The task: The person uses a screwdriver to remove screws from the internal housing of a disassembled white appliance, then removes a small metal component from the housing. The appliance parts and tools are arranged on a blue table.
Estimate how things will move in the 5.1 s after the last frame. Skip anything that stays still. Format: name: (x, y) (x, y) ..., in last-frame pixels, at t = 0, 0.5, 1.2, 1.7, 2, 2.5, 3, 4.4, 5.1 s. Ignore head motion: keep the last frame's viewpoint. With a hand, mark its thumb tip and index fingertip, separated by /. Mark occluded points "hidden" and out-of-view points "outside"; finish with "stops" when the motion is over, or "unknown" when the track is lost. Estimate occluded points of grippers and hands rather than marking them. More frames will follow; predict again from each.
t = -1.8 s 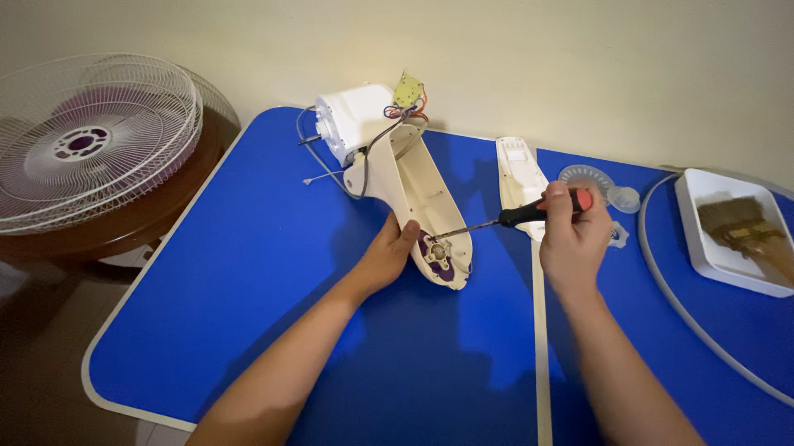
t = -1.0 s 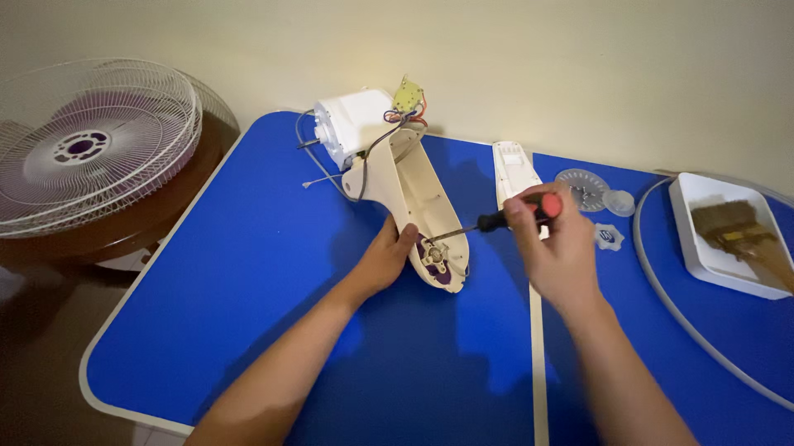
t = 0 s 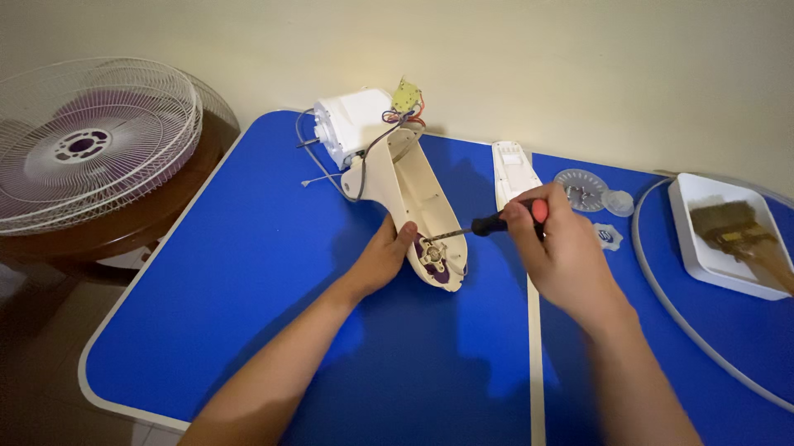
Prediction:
black and red screwdriver: (486, 225) (479, 211) (478, 215) (481, 210) (483, 212) (489, 208) (489, 214) (491, 212) (487, 223)
right hand: (513, 211)/(520, 209) (509, 171)/(505, 197) (496, 173)/(503, 178) (497, 184)/(508, 186) (509, 193)/(510, 175) (512, 182)/(524, 162) (517, 187)/(526, 167) (515, 189)/(538, 161) (513, 191)/(518, 184)

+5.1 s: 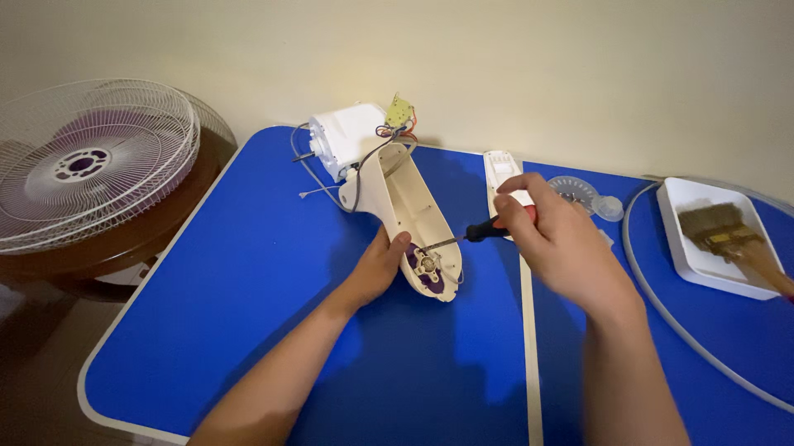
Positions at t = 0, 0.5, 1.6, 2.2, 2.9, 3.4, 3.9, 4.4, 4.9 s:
right hand: (502, 201)/(507, 194) (506, 209)/(523, 178) (502, 207)/(526, 185) (520, 207)/(536, 173) (510, 218)/(526, 182) (511, 213)/(531, 188) (512, 209)/(522, 186) (511, 199)/(515, 189) (505, 216)/(520, 179)

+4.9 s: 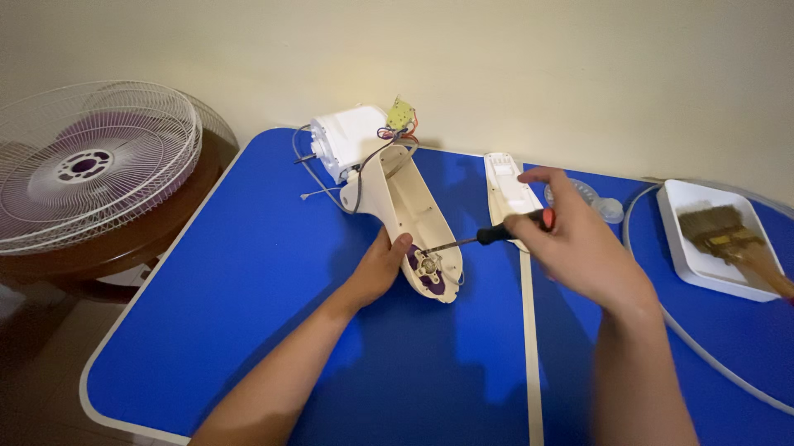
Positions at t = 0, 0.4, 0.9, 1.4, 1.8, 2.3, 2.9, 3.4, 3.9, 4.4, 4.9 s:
black and red screwdriver: (490, 235) (492, 239) (499, 234) (555, 208) (571, 223) stops
small metal screw: hidden hidden (426, 250) (467, 213) (494, 214) (505, 219) (502, 215) (506, 217) (502, 218) hidden hidden
right hand: (506, 218)/(521, 182) (510, 217)/(514, 209) (523, 210)/(526, 204) (595, 191)/(585, 192) (613, 213)/(595, 221) (614, 212)/(600, 223) (621, 212)/(604, 221) (617, 212)/(600, 221) (610, 215)/(595, 223) (620, 210)/(601, 218) (618, 214)/(600, 221)

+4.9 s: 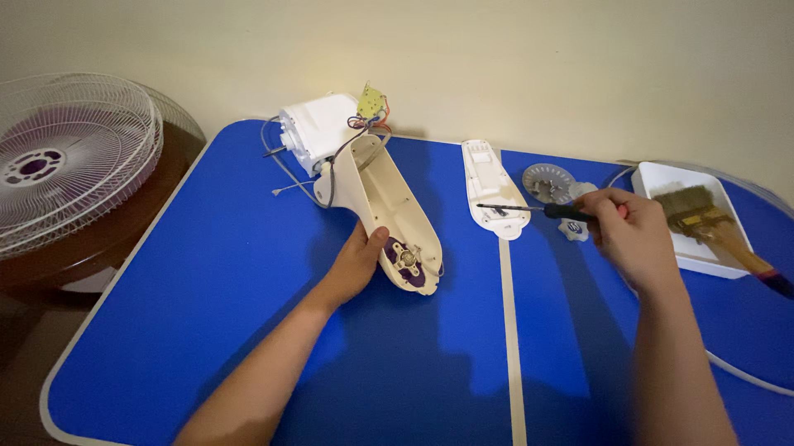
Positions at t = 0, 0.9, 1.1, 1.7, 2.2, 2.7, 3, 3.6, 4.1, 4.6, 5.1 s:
black and red screwdriver: (556, 212) (487, 246) stops
right hand: (595, 201)/(579, 209) (505, 271)/(512, 260) (501, 213)/(507, 210) (493, 212)/(499, 209) (490, 214)/(498, 210) (485, 217)/(496, 219) (484, 210)/(488, 208) (512, 216)/(515, 212) (509, 213)/(515, 212) (521, 217)/(522, 216) (500, 277)/(514, 263)

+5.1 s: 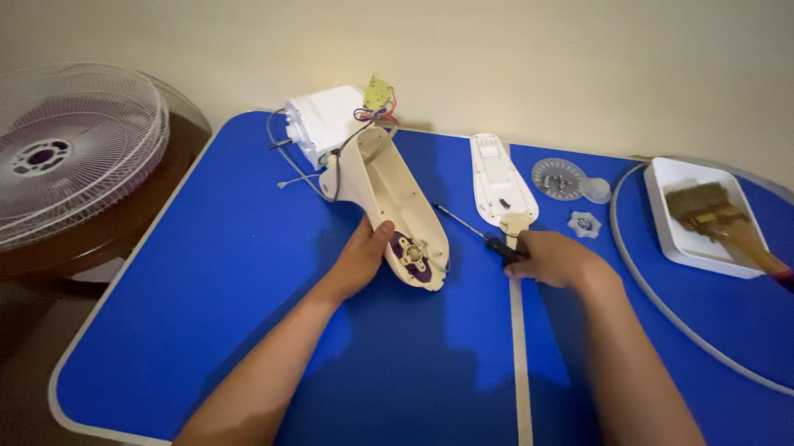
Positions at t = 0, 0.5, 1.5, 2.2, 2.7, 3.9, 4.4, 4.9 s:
black and red screwdriver: (494, 244) (561, 210) (493, 226) (484, 232) (482, 239) (485, 254) (482, 252) (482, 245)
left hand: (390, 222)/(391, 202) (389, 220)/(392, 202) (378, 210)/(389, 200) stops
right hand: (506, 273)/(520, 258) (586, 184)/(588, 195) (513, 203)/(515, 210) (493, 221)/(516, 211) (499, 231)/(517, 229) (506, 229)/(510, 215) (499, 227)/(503, 217) (506, 217)/(510, 205)

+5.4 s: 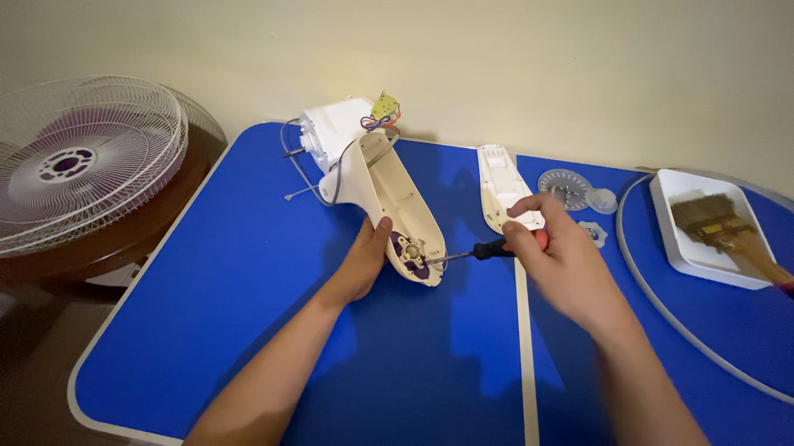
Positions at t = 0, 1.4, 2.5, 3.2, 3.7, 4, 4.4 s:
left hand: (387, 218)/(393, 209) (386, 220)/(393, 207) (386, 221)/(391, 208) (386, 220)/(393, 207) (387, 220)/(394, 210) (387, 220)/(394, 211) (388, 222)/(356, 202)

